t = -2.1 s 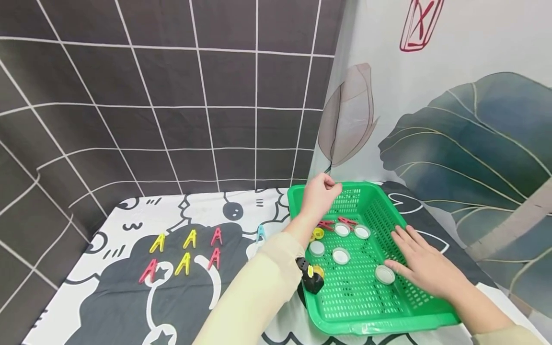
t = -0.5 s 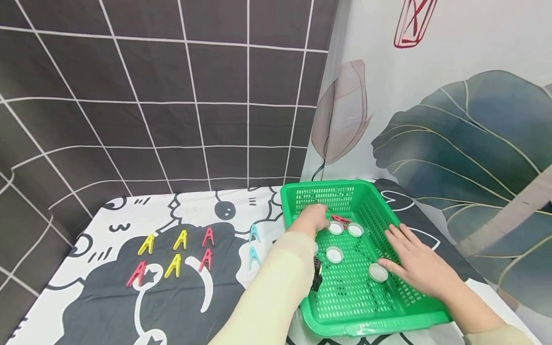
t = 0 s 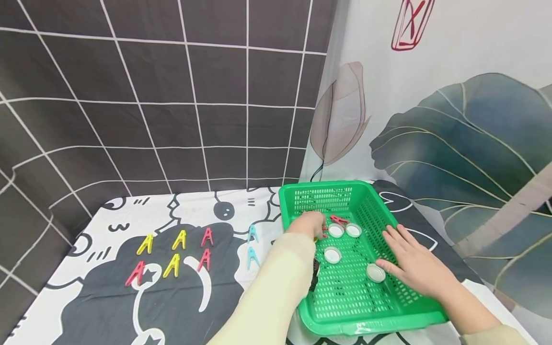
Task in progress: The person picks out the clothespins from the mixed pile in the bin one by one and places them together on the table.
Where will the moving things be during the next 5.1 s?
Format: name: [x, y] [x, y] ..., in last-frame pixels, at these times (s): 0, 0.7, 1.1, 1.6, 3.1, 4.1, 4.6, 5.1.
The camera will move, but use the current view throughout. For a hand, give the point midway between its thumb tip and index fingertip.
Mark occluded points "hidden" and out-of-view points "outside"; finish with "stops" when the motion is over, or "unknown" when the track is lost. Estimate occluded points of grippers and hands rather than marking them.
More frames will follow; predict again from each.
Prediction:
red clothespin: [323, 235] [326, 232] [327, 231] [337, 222] [351, 171] [321, 155] [290, 152] [269, 168]
left hand: [328, 234] [330, 241] [329, 244] [340, 229] [353, 172] [321, 157] [291, 156] [268, 171]

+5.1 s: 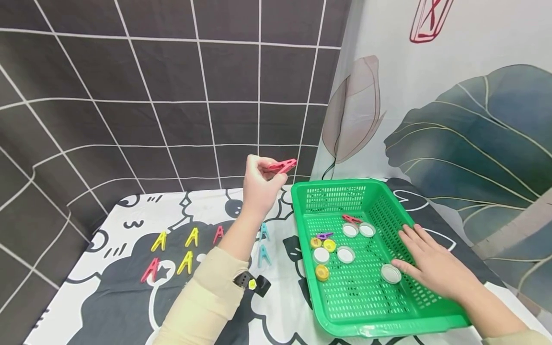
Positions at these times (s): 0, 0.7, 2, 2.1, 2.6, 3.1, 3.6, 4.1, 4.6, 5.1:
red clothespin: [282, 167] [267, 172] [222, 216] [217, 220] [184, 240] [154, 255] [139, 273] [141, 287] [141, 300] [143, 300]
left hand: [280, 169] [268, 176] [223, 225] [218, 228] [183, 246] [158, 262] [143, 284] [143, 299] [144, 311] [148, 307]

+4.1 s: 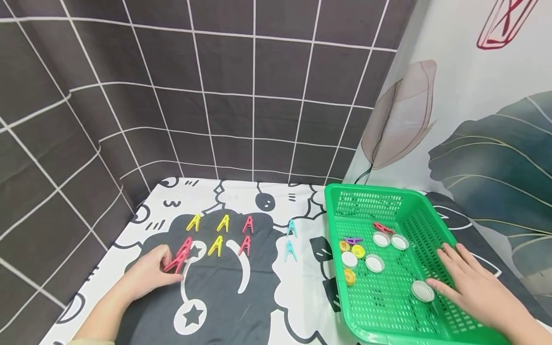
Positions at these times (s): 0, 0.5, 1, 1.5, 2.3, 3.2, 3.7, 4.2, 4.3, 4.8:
red clothespin: [178, 262] [176, 273] stops
left hand: [177, 273] [176, 284] [180, 281] [186, 263] [252, 232] [335, 209] [369, 212] [400, 220] [403, 220] [399, 224]

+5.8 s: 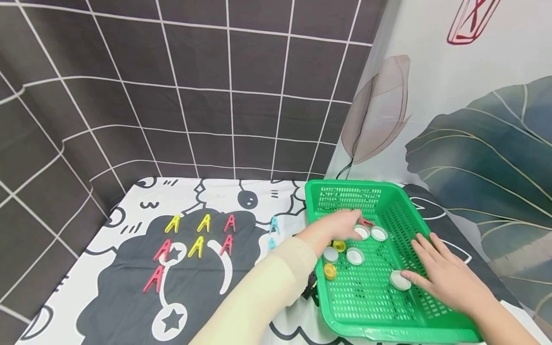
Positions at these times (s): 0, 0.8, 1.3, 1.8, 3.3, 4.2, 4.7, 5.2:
yellow bottle cap: [339, 245] [339, 245] [344, 262] stops
white bottle cap: [330, 254] [330, 254] [334, 270] [336, 277] stops
orange bottle cap: [329, 271] [329, 271] [333, 284] [335, 291] stops
left hand: [367, 232] [361, 241] [352, 255] [355, 254] [373, 231] [374, 229] [373, 229] [375, 223]

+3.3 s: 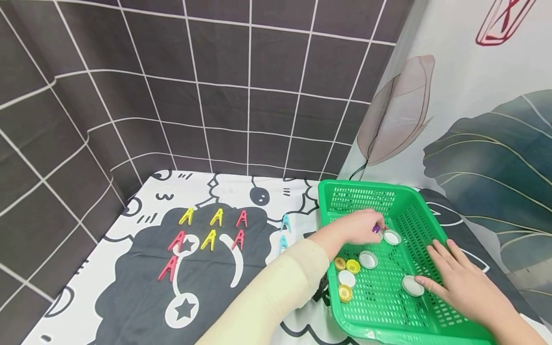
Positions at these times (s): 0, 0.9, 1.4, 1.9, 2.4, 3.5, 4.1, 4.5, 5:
purple clothespin: [376, 228] [377, 226] [378, 225] [378, 220] [377, 215] [359, 186] [342, 178] [323, 179] [306, 184]
left hand: [386, 235] [388, 233] [387, 233] [389, 226] [388, 221] [363, 190] [345, 182] [324, 184] [312, 188]

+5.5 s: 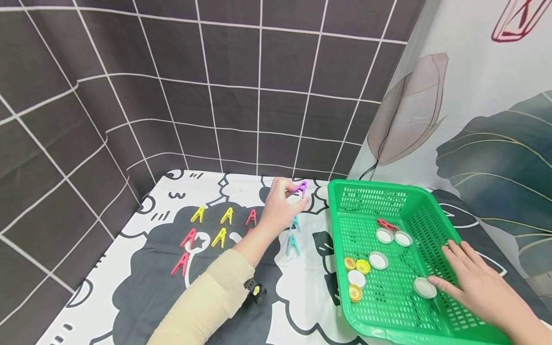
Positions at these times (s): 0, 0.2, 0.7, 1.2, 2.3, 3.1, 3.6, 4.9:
purple clothespin: [299, 188] [292, 193] [278, 205] [266, 221] [227, 244] [216, 261] [215, 262] [210, 263]
left hand: [304, 195] [296, 201] [282, 213] [269, 230] [228, 253] [217, 271] [218, 270] [233, 235]

